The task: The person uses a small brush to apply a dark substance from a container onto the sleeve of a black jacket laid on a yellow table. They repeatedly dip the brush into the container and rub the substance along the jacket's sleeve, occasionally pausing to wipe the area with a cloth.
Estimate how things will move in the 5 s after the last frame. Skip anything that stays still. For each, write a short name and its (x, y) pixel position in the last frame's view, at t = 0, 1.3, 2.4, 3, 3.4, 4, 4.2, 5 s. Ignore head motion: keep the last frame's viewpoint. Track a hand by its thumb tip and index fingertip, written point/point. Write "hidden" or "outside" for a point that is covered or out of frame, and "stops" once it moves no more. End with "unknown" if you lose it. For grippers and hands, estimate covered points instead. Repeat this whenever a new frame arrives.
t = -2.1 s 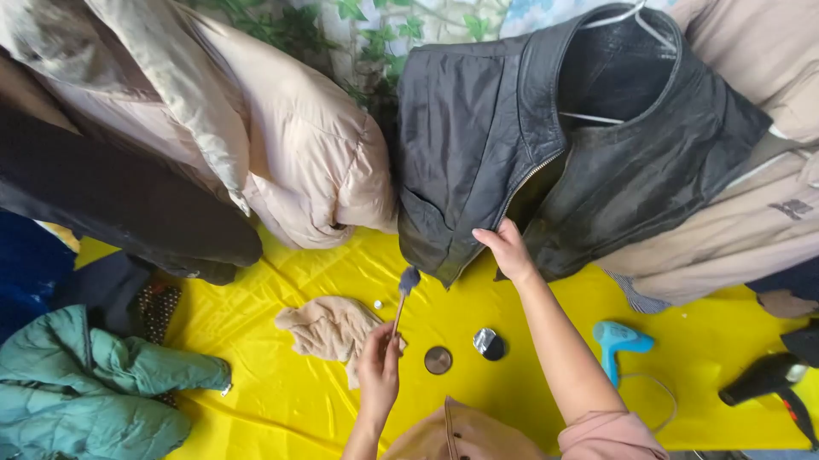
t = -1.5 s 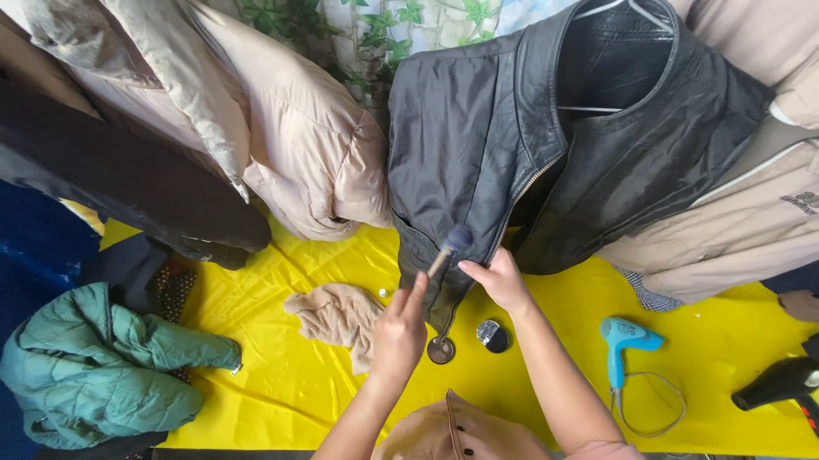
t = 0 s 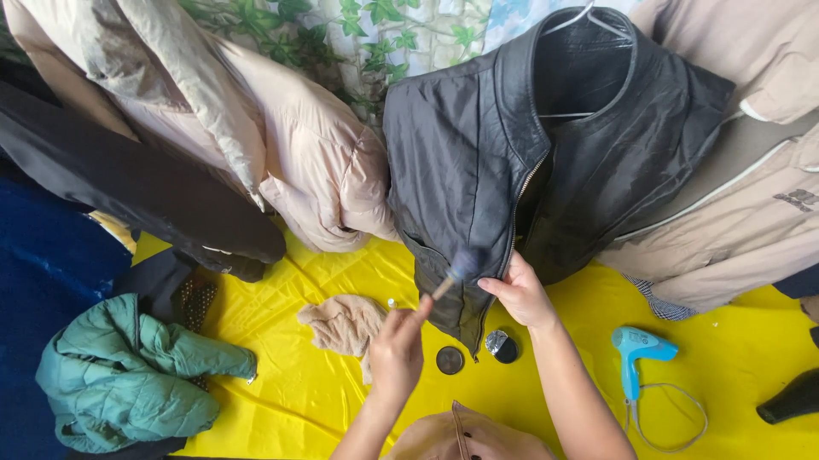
small wooden-handled dauber brush: (453, 277) (468, 256) (470, 255) (460, 261) (466, 257) (479, 283) (481, 261) (484, 265)
left hand: (415, 323)/(427, 299) (431, 306)/(446, 273) (434, 303)/(452, 267) (443, 298)/(452, 276) (443, 297)/(452, 269) (439, 319)/(461, 294) (454, 301)/(466, 269) (441, 315)/(464, 270)
right hand: (479, 281)/(480, 244) (488, 277)/(488, 242) (492, 274)/(489, 241) (494, 278)/(490, 249) (493, 278)/(493, 259) (490, 278)/(493, 248) (490, 278)/(493, 242) (491, 279)/(488, 246)

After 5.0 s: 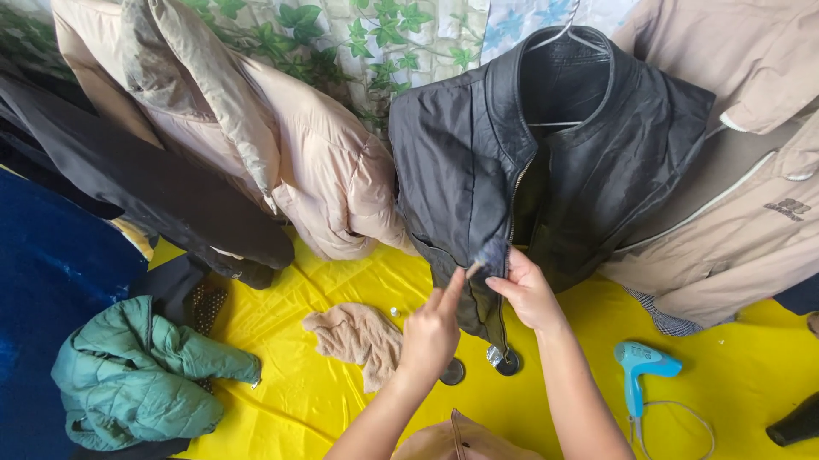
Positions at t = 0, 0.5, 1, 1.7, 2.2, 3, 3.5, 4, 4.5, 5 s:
small wooden-handled dauber brush: (477, 266) (476, 248) (473, 250) (469, 275) (485, 274) (465, 278) (480, 286) (466, 293) (471, 285) (469, 271)
left hand: (437, 314)/(458, 270) (453, 283)/(466, 267) (453, 285)/(467, 263) (434, 310)/(457, 286) (448, 312)/(477, 282) (436, 311)/(456, 284) (436, 327)/(467, 295) (429, 320)/(455, 302) (432, 316)/(457, 294) (434, 307)/(457, 278)
right hand: (484, 280)/(481, 248) (487, 274)/(486, 242) (490, 275)/(490, 249) (489, 276)/(491, 252) (479, 279)/(483, 247) (480, 275)/(481, 241) (479, 284)/(480, 269) (474, 286)/(472, 261) (481, 290)/(477, 263) (477, 286)/(476, 251)

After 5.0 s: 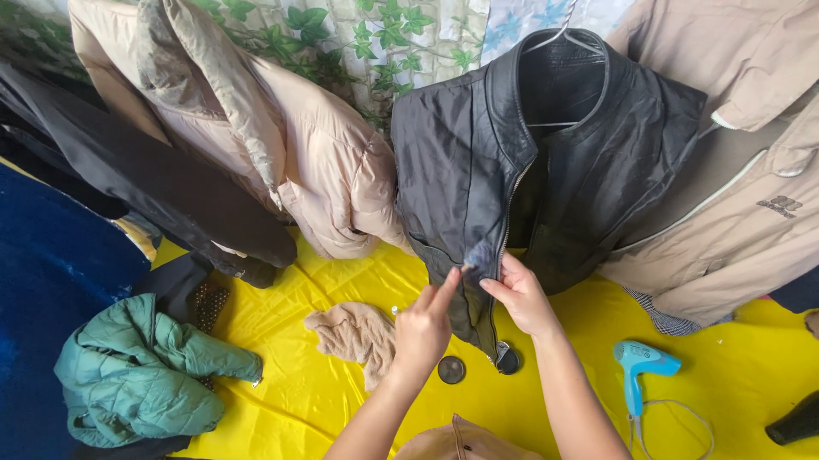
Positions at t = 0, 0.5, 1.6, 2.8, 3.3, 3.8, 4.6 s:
small wooden-handled dauber brush: (468, 266) (471, 254) (461, 339) (500, 362) (495, 356) (469, 339) (385, 373)
black leather vest: (535, 181) (534, 178) (533, 164) (533, 164) (533, 164) (533, 164) (534, 153)
left hand: (435, 301)/(457, 272) (447, 290)/(458, 263) (448, 364)/(457, 350) (499, 383)/(499, 372) (498, 376)/(496, 373) (465, 363)/(468, 357) (384, 404)/(384, 396)
right hand: (477, 282)/(476, 247) (478, 280)/(475, 246) (536, 327)/(534, 302) outside unknown

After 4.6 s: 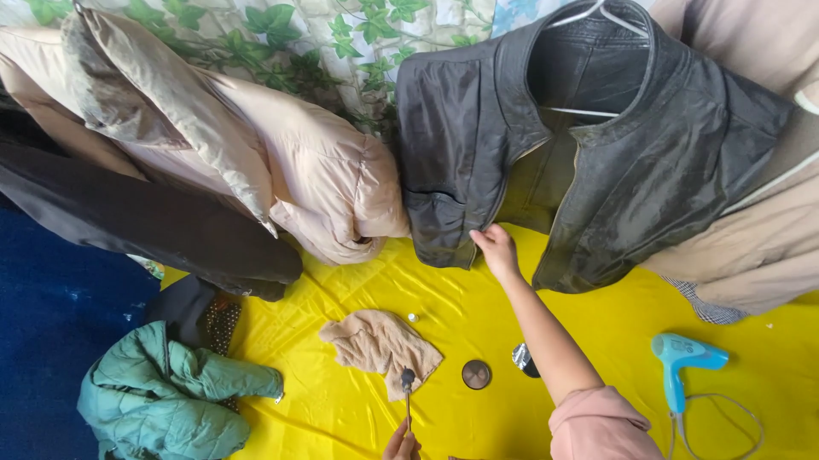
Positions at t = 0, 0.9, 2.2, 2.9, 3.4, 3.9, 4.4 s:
small wooden-handled dauber brush: (408, 396) (463, 372) (514, 307) (506, 328) (523, 321) (520, 315) (510, 301)
black leather vest: (563, 160) (553, 219) (579, 216) (578, 213) (577, 212) (581, 203) (575, 201)
left hand: (409, 431)/(409, 420) (434, 415)/(438, 393) (466, 365)/(486, 328) (455, 368)/(481, 348) (464, 362)/(494, 330) (470, 346)/(490, 326) (464, 327)/(478, 310)
right hand: (473, 234)/(477, 237) (513, 356)/(513, 319) (525, 340)/(517, 314) (527, 329)/(522, 305) (520, 317)/(511, 309) (519, 308)/(511, 302) (518, 305)/(508, 299)

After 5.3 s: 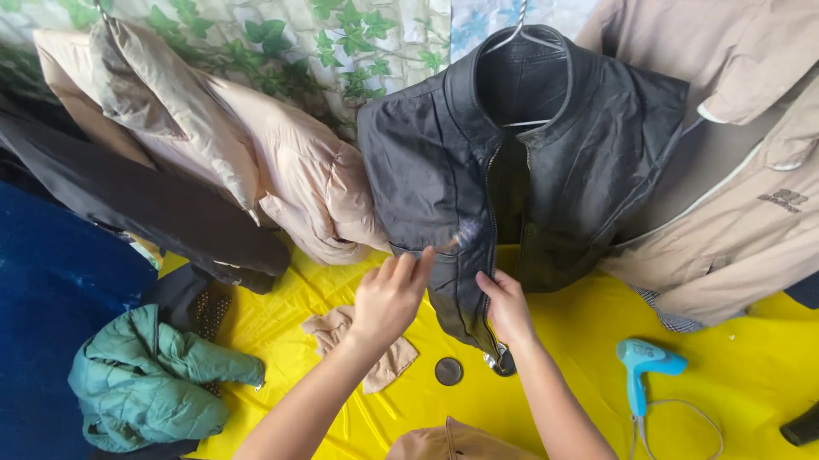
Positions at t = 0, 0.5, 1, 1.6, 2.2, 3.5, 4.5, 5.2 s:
small wooden-handled dauber brush: (454, 241) (464, 250) (468, 242) (459, 223) (450, 242) (451, 247) (388, 338) (415, 347)
left hand: (417, 266)/(431, 251) (423, 269)/(435, 259) (436, 264)/(448, 255) (429, 249)/(437, 238) (418, 271)/(431, 260) (416, 272)/(425, 267) (379, 368)/(379, 352) (397, 364)/(404, 354)
right hand: (471, 272)/(466, 267) (464, 281)/(459, 274) (462, 277)/(459, 267) (466, 279)/(459, 270) (474, 275)/(467, 270) (476, 281)/(470, 276) (470, 272)/(469, 267) (453, 288)/(453, 289)

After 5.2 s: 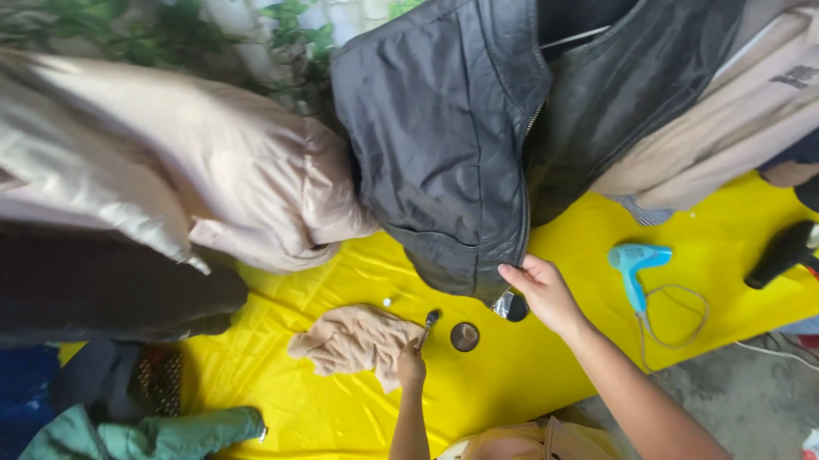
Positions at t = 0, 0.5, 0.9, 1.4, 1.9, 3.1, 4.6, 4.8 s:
black leather vest: (518, 128) (514, 134) (518, 120) (522, 119) (521, 98) stops
small white bottle: (386, 303) (386, 303) (386, 303) (384, 274) (405, 307) (644, 360) hidden hidden
small white bottle cap: hidden hidden hidden hidden hidden (619, 326) (689, 324) (684, 316)
left hand: (413, 352)/(415, 339) (385, 314)/(354, 308) (395, 304)/(376, 280) (386, 291)/(384, 268) (415, 317)/(403, 304) (615, 357)/(588, 313) (473, 166)/(474, 135) (479, 137)/(484, 104)
right hand: (500, 269)/(493, 269) (505, 280)/(495, 268) (500, 272)/(489, 259) (496, 275)/(484, 262) (502, 315)/(492, 304) (618, 333)/(620, 340) (679, 326)/(689, 334) (674, 317)/(680, 323)

